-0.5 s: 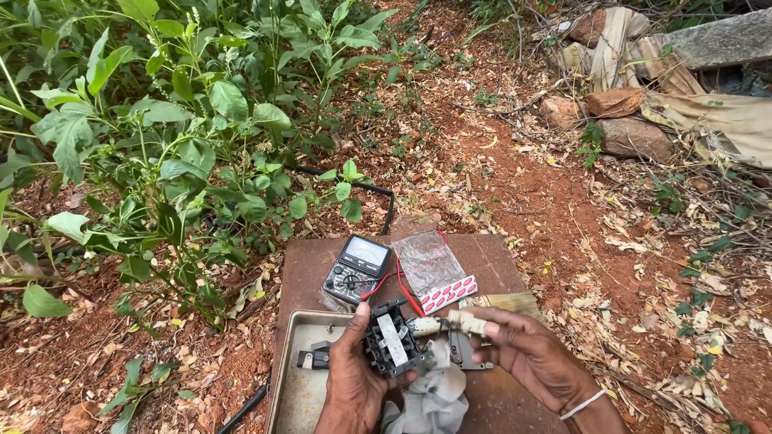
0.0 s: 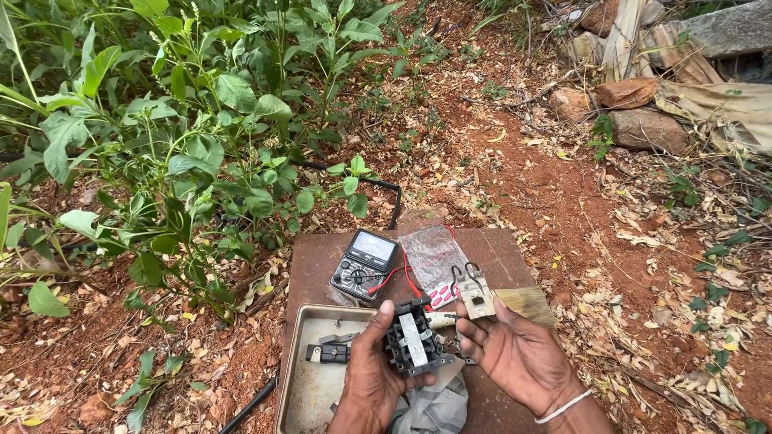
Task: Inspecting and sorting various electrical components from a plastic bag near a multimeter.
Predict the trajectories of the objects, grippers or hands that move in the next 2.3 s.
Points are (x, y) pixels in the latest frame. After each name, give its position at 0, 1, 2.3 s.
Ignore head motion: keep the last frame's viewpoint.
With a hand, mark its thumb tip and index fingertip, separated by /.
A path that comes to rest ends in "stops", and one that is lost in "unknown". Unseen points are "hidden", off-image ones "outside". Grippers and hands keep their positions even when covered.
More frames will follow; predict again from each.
cream coil with black wire leads: (476, 297) (481, 313) (476, 308)
left hand: (382, 303)/(417, 315) (383, 305)/(416, 313) (371, 306)/(395, 302)
right hand: (501, 303)/(469, 300) (495, 310)/(482, 275) (489, 331)/(461, 287)

